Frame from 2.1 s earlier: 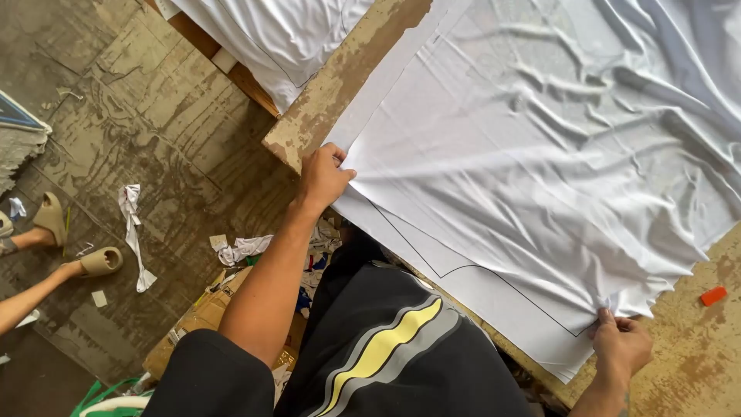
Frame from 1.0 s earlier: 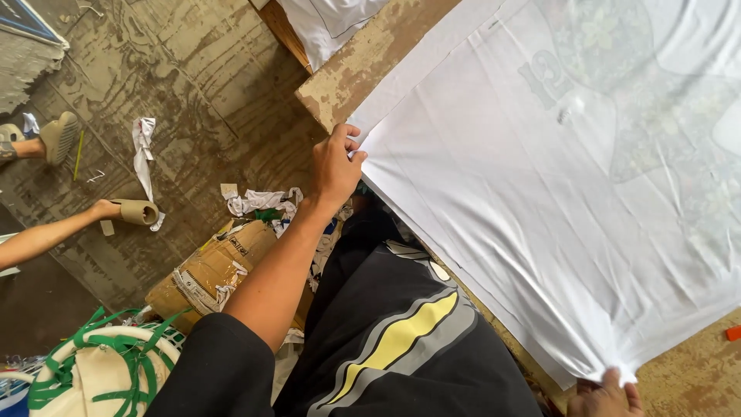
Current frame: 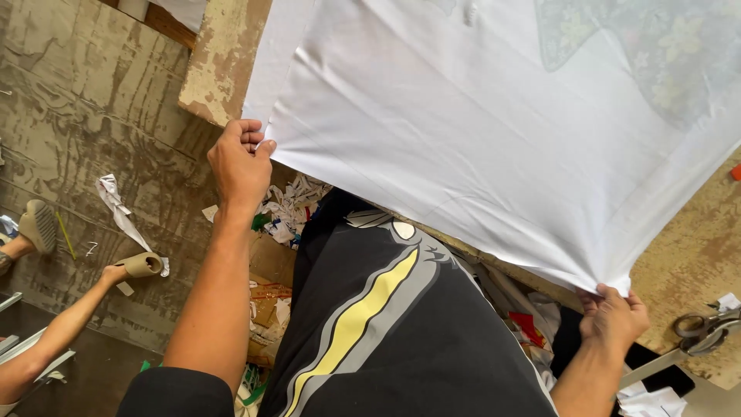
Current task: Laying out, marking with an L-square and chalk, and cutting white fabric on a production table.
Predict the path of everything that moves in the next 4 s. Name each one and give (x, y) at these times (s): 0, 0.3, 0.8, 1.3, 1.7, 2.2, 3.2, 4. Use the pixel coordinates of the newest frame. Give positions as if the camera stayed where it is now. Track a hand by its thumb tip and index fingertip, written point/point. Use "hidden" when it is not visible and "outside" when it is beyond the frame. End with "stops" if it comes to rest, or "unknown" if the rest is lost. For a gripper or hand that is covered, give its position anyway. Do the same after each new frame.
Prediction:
white fabric with faint floral print showing through: (498, 98) (494, 103) (504, 95) (482, 96) (499, 87) (494, 83) (468, 70) (468, 70)
left hand: (271, 144)/(260, 128) (272, 143)/(260, 131) (269, 142)/(260, 130) (267, 138)/(261, 117) (310, 158)/(296, 123) (309, 162)/(294, 123) (275, 137)/(261, 108) (281, 41)/(269, 8)
right hand: (597, 286)/(625, 290) (597, 272)/(624, 283) (638, 279)/(659, 279) (610, 284)/(619, 290) (705, 244)/(736, 242) (601, 293)/(616, 299) (550, 217)/(594, 195) (590, 198)/(641, 194)

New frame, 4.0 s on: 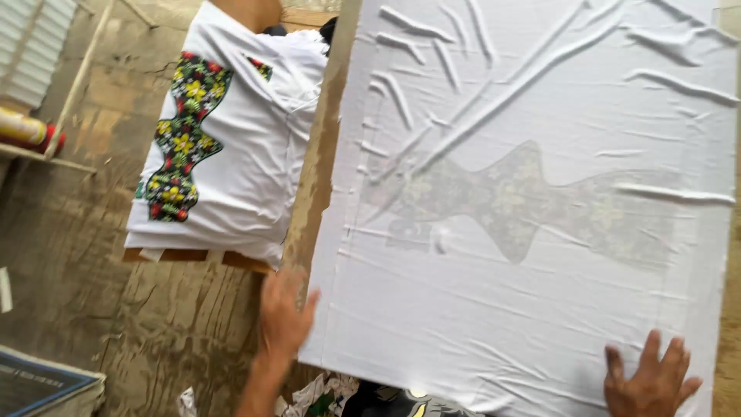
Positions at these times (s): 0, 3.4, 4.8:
white fabric with faint floral print showing through: (527, 191) (495, 127) (512, 112)
left hand: (318, 292)/(307, 274) outside outside
right hand: (610, 348)/(656, 335) (723, 56)/outside outside

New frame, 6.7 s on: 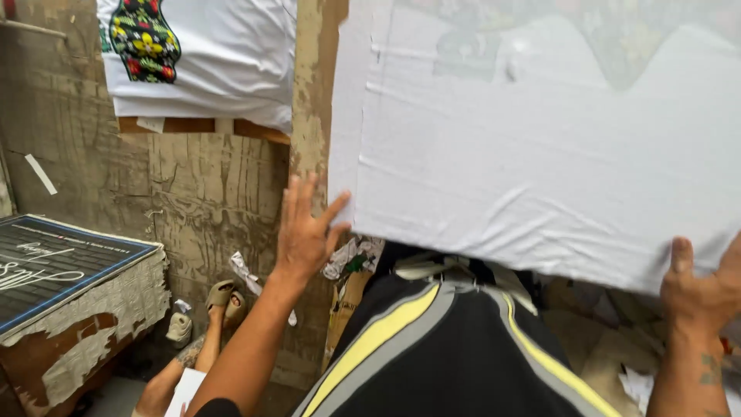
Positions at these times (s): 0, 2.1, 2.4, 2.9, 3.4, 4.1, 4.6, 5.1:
white fabric with faint floral print showing through: (538, 104) (538, 104) (538, 104) (496, 191) (619, 82) stops
large metal tailor's scissors: hidden hidden (492, 324) (365, 312) (357, 288) (356, 283) (358, 252) (366, 205)
left hand: (351, 222)/(348, 189) (360, 239)/(360, 226) (335, 223)/(351, 232) (351, 232)/(340, 227) (359, 212)/(347, 185) (369, 205)/(341, 153) (363, 208)/(340, 153) (358, 214)/(361, 164)

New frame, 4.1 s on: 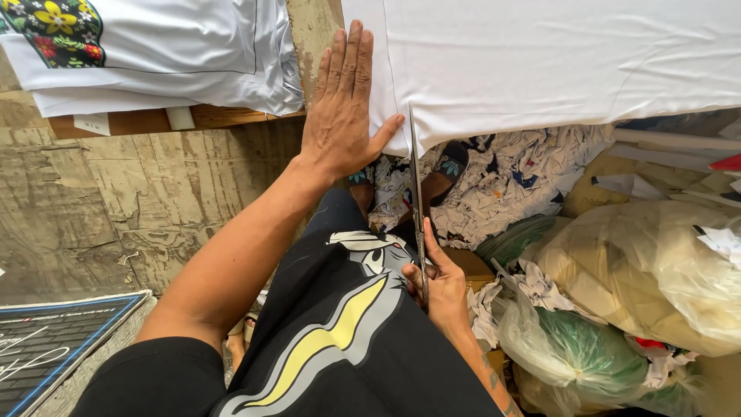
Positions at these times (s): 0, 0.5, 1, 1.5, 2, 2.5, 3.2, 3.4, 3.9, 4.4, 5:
large metal tailor's scissors: (418, 214) (415, 164) (412, 89) (408, 23) outside outside outside outside outside outside outside
left hand: (406, 113)/(364, 39) (403, 115)/(366, 33) (402, 119)/(395, 42) outside outside outside outside outside outside stops
right hand: (404, 265)/(430, 221) (399, 221)/(421, 182) (398, 141)/(417, 111) (393, 76)/(413, 60) outside outside outside outside outside outside outside

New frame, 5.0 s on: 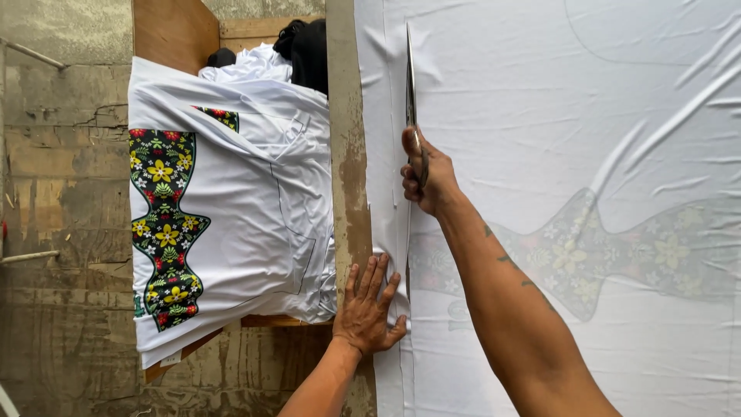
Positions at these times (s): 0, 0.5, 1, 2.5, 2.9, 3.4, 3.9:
white fabric with faint floral print showing through: (573, 232) (573, 232) (573, 232) (573, 232) (514, 253) (523, 218) (536, 326)
large metal tailor's scissors: (412, 114) (410, 90) (408, 42) outside outside stops
left hand: (403, 317)/(399, 271) (403, 318)/(399, 273) (395, 264)/(392, 247) outside outside outside outside
right hand: (403, 128)/(402, 128) (404, 94)/(401, 100) (396, 44)/(400, 64) outside outside outside outside

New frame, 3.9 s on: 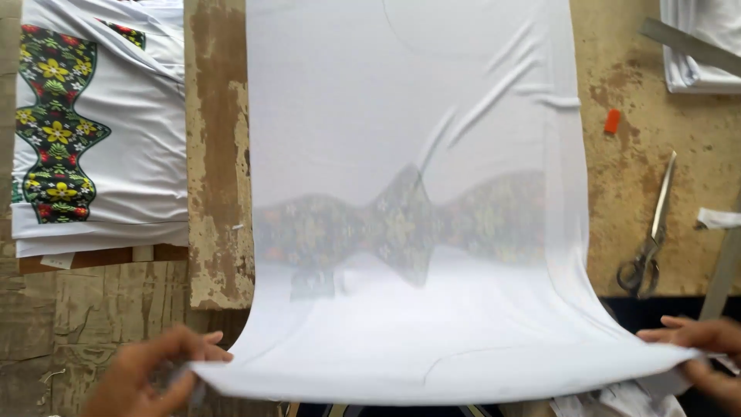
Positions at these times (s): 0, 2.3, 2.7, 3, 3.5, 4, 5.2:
white fabric with faint floral print showing through: (411, 214) (398, 139) (406, 143) (408, 153) (408, 153) (408, 153) (417, 149)
left hand: (195, 377)/(205, 369) (267, 93)/(261, 89) (265, 85)/(258, 76) (303, 105)/(285, 75) (323, 259)/(303, 223) (320, 148)/(300, 111) (253, 116)/(255, 109)

